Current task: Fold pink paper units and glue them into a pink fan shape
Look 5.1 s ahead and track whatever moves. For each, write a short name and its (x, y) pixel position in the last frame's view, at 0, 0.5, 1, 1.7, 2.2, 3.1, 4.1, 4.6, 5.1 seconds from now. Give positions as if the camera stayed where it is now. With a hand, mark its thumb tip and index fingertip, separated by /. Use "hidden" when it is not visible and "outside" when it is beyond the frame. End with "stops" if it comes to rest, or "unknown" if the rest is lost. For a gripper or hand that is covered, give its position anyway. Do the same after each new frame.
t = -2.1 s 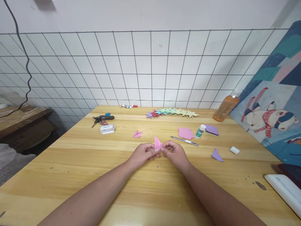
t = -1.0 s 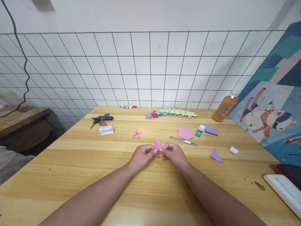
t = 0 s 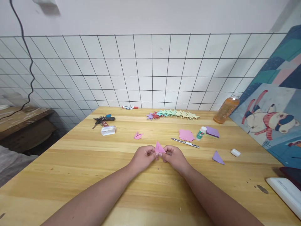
folded pink paper unit: (159, 149) (160, 149) (159, 147) (159, 146) (159, 148) (160, 158) (161, 148) (164, 151) (161, 152)
left hand: (158, 153)/(158, 157) (159, 154)/(157, 158) (157, 151)/(157, 156) (156, 150)/(157, 155) (156, 152)/(156, 156) (159, 159)/(158, 161) (156, 151)/(160, 151) (160, 154)/(163, 153) (157, 152)/(159, 152)
right hand: (159, 154)/(161, 155) (159, 154)/(163, 156) (160, 151)/(163, 153) (161, 150)/(165, 153) (161, 152)/(161, 150) (162, 151)/(164, 153) (163, 149)/(163, 151) (161, 152)/(162, 153) (165, 153)/(161, 151)

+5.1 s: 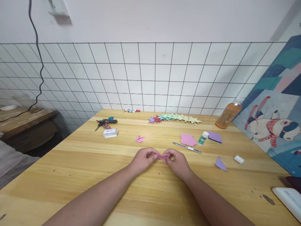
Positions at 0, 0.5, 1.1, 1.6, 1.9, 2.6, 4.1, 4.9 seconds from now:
folded pink paper unit: (163, 156) (160, 158) (159, 160) (160, 159) (161, 163) (161, 162) (161, 165) (160, 166)
left hand: (159, 156)/(160, 156) (159, 155)/(159, 157) (159, 158)/(159, 160) (160, 157)/(160, 157) (160, 159)/(159, 162) (160, 158)/(159, 162) (160, 160)/(159, 163) (159, 160)/(159, 164)
right hand: (167, 158)/(163, 155) (165, 158)/(161, 155) (165, 155)/(163, 160) (163, 157)/(162, 159) (163, 156)/(162, 156) (162, 157)/(161, 157) (162, 158)/(162, 161) (162, 161)/(162, 163)

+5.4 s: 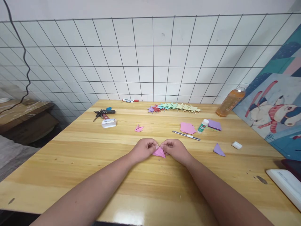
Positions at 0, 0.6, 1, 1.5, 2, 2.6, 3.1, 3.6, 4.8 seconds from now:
folded pink paper unit: (159, 152) (160, 153) (156, 137) (159, 139) (159, 141) (159, 141) (161, 147) (158, 141) (161, 138)
left hand: (158, 147)/(158, 150) (160, 149)/(159, 151) (154, 136)/(153, 139) (157, 142)/(156, 141) (157, 142)/(156, 142) (158, 144)/(158, 144) (163, 149)/(162, 152) (157, 144)/(158, 147) (161, 142)/(160, 145)
right hand: (162, 148)/(161, 149) (164, 146)/(162, 146) (163, 149)/(157, 145) (163, 148)/(156, 140) (165, 146)/(157, 140) (167, 143)/(163, 132) (164, 141)/(165, 146) (164, 148)/(156, 144) (162, 141)/(163, 142)

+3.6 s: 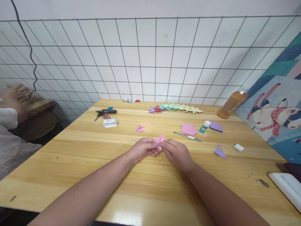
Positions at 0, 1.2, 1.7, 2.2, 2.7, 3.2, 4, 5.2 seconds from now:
folded pink paper unit: (160, 142) (162, 139) (162, 140) (161, 139) (162, 140) (165, 145) stops
left hand: (159, 145)/(159, 148) (163, 143)/(162, 146) (163, 144)/(160, 148) (162, 142)/(159, 146) (163, 142)/(161, 147) (164, 149)/(162, 152) (164, 150)/(160, 153) (163, 148)/(163, 152)
right hand: (165, 149)/(158, 145) (163, 142)/(165, 143) (163, 142)/(165, 145) (162, 143)/(163, 145) (163, 142)/(165, 146) (162, 144)/(164, 147) (167, 139)/(170, 145) (162, 148)/(163, 147)

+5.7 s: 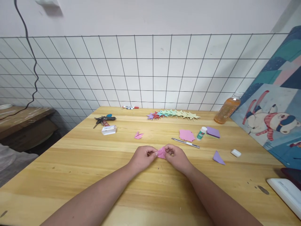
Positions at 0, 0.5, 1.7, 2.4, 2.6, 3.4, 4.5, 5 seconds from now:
folded pink paper unit: (161, 153) (158, 149) (157, 149) (156, 147) (157, 149) stops
left hand: (158, 153)/(160, 155) (159, 151)/(158, 151) (158, 151)/(158, 151) (159, 151)/(158, 150) (160, 152)/(159, 151) (161, 154)/(160, 152) (160, 154)/(160, 152) (160, 155)/(158, 142)
right hand: (166, 155)/(162, 154) (165, 155)/(162, 146) (162, 152)/(163, 143) (162, 151)/(161, 148) (162, 152)/(160, 150) (161, 152)/(161, 152) (161, 153)/(159, 151) (162, 150)/(161, 149)

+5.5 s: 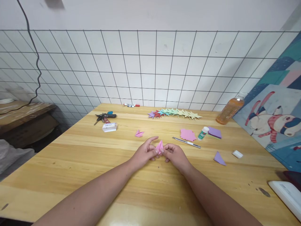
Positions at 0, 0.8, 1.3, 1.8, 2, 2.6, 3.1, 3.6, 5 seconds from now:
left hand: (161, 151)/(159, 138) (163, 154)/(160, 156) (162, 151)/(158, 153) (163, 152)/(160, 154) (163, 154)/(160, 156) (159, 148)/(158, 149) (160, 149)/(158, 152) (162, 153)/(162, 153) (159, 151)/(160, 151)
right hand: (161, 150)/(162, 152) (162, 149)/(163, 152) (162, 149)/(162, 151) (161, 151)/(161, 150) (162, 150)/(165, 152) (166, 146)/(168, 150) (165, 149)/(165, 145) (165, 148)/(164, 148) (165, 152)/(160, 149)

